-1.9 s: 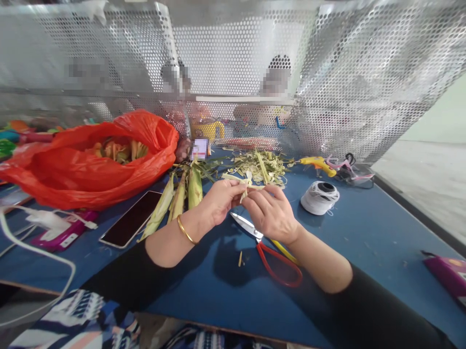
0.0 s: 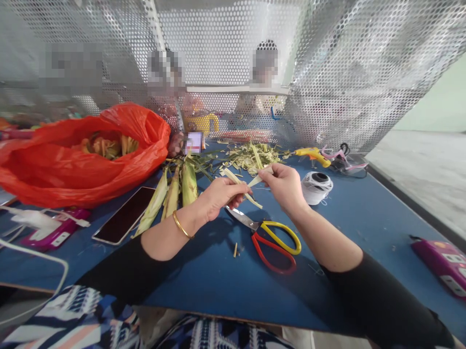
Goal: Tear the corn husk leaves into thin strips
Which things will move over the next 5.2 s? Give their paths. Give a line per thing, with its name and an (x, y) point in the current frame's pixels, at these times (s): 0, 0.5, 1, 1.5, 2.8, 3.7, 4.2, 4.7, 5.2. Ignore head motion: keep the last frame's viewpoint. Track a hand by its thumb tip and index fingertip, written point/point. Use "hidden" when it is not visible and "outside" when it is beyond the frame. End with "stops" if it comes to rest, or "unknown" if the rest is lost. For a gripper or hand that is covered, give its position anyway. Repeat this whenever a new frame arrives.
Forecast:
woven cross of corn husk strips: (245, 187) (250, 194) (240, 173) (238, 173) (244, 180) (244, 174) (243, 173) (241, 177) (237, 183)
left hand: (251, 190)/(250, 195) (253, 199)/(250, 208) (245, 177)/(247, 174) (245, 176)/(246, 174) (253, 182)/(245, 192) (238, 168)/(247, 171) (239, 164)/(247, 173) (245, 179)/(241, 182) (242, 174)/(239, 187)
right hand: (258, 172)/(261, 180) (248, 179)/(251, 186) (240, 182)/(247, 195) (240, 188)/(247, 201) (246, 176)/(248, 184) (249, 174)/(252, 182) (250, 179)/(252, 189) (246, 184)/(249, 195) (245, 175)/(250, 193)

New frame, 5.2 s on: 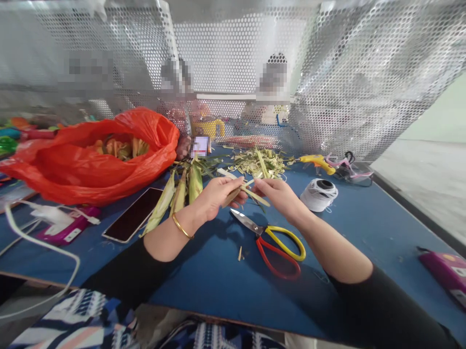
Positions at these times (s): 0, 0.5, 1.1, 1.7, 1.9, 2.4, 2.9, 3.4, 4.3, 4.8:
woven cross of corn husk strips: (244, 187) (248, 197) (248, 193) (242, 185) (243, 182) (252, 188) (243, 183) (246, 187) stops
left hand: (250, 178)/(246, 191) (259, 200)/(252, 210) (251, 192)/(250, 203) (249, 185)/(248, 185) (250, 188)/(249, 186) (253, 189)/(253, 189) (245, 182)/(241, 184) (255, 190)/(250, 190) (248, 187)/(244, 186) (252, 192)/(247, 188)
right hand: (252, 180)/(256, 197) (253, 183)/(253, 185) (257, 186)/(254, 190) (248, 192)/(242, 192) (241, 200)/(237, 204) (256, 186)/(259, 194) (254, 193)/(240, 190) (250, 184)/(248, 188) (254, 186)/(252, 186) (250, 185)/(252, 188)

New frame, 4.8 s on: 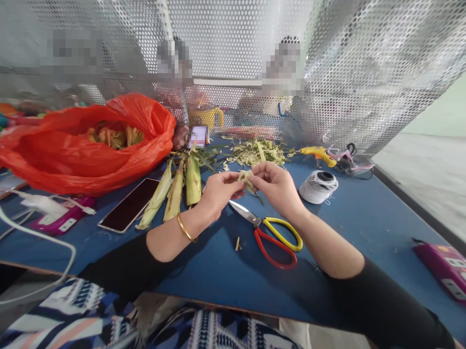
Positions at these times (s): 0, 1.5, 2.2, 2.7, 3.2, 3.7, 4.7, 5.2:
woven cross of corn husk strips: (245, 178) (248, 184) (248, 183) (248, 183) (247, 183) (252, 198) (254, 202) (256, 200)
left hand: (251, 183)/(246, 179) (244, 191)/(251, 177) (248, 191)/(246, 181) (248, 189)/(245, 181) (256, 188)/(250, 189) (250, 202)/(254, 202) (252, 205)/(255, 202) (257, 211)/(253, 213)
right hand: (249, 176)/(251, 179) (253, 184)/(250, 179) (253, 184)/(251, 175) (255, 182)/(251, 179) (250, 184)/(247, 186) (248, 188)/(249, 191) (250, 196)/(254, 199) (251, 181)/(256, 190)

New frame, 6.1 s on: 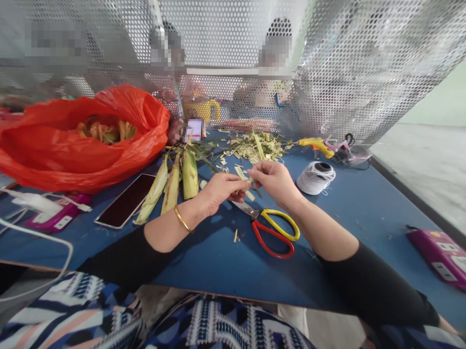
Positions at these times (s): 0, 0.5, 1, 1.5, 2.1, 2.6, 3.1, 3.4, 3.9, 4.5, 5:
woven cross of corn husk strips: (246, 183) (237, 172) (240, 171) (234, 172) (239, 174) (245, 183) (245, 183) (243, 187) (249, 189) (238, 164) (235, 166)
left hand: (252, 186)/(248, 190) (245, 177)/(241, 180) (249, 175)/(241, 179) (245, 168)/(239, 173) (245, 174)/(237, 177) (253, 172)/(246, 185) (250, 182)/(250, 188) (251, 191)/(247, 198) (253, 192)/(252, 200) (245, 168)/(247, 166) (243, 169)/(242, 169)
right hand: (246, 171)/(253, 179) (245, 177)/(242, 180) (237, 188)/(238, 192) (234, 189)/(234, 189) (248, 177)/(258, 185) (244, 167)/(250, 176) (252, 167)/(255, 176) (244, 173)/(244, 174) (247, 172)/(251, 179) (237, 178)/(242, 189) (236, 186)/(241, 199)

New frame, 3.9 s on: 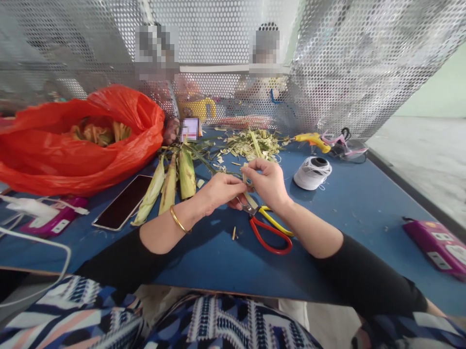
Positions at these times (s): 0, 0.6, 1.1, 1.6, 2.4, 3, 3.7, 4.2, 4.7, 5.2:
woven cross of corn husk strips: (246, 186) (237, 163) (236, 165) (242, 173) (249, 181) (243, 180) (249, 193) (246, 182) (242, 180) (244, 180)
left hand: (250, 189)/(249, 197) (241, 165)/(243, 163) (239, 166)/(238, 167) (249, 175)/(245, 181) (255, 187)/(253, 187) (251, 180)/(247, 178) (261, 190)/(255, 201) (248, 175)/(247, 181) (239, 175)/(244, 176) (247, 174)/(248, 180)
right hand: (243, 169)/(248, 177) (233, 175)/(238, 187) (233, 183)/(238, 197) (246, 182)/(251, 196) (262, 173)/(262, 175) (242, 195)/(247, 209) (255, 176)/(257, 186) (244, 188)/(243, 193) (249, 186)/(248, 193) (249, 185)/(245, 185)

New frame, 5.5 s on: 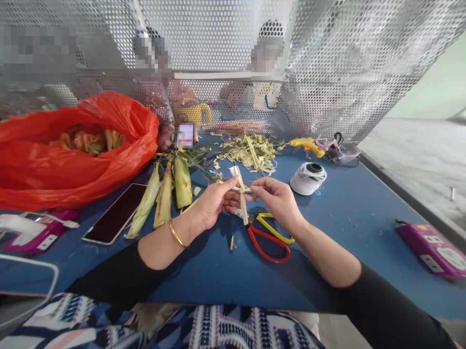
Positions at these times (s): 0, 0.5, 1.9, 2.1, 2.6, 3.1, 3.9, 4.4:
woven cross of corn husk strips: (242, 190) (243, 192) (248, 194) (245, 190) (247, 183) (259, 171) (259, 171) hidden
long pale green corn husk strip: (252, 152) (252, 152) (252, 152) (252, 152) (252, 152) (252, 152) (266, 108) (227, 162)
left hand: (244, 179)/(246, 190) (248, 191)/(246, 196) (254, 199)/(251, 199) (249, 192)/(246, 192) (253, 188)/(248, 182) (231, 205)/(229, 189) (228, 191)/(229, 186) (232, 160)/(230, 164)
right hand: (252, 186)/(250, 190) (256, 185)/(255, 190) (251, 187)/(257, 197) (254, 185)/(255, 190) (248, 193)/(251, 204) (270, 156)/(267, 160) (271, 125)/(267, 126) (248, 173)/(245, 180)

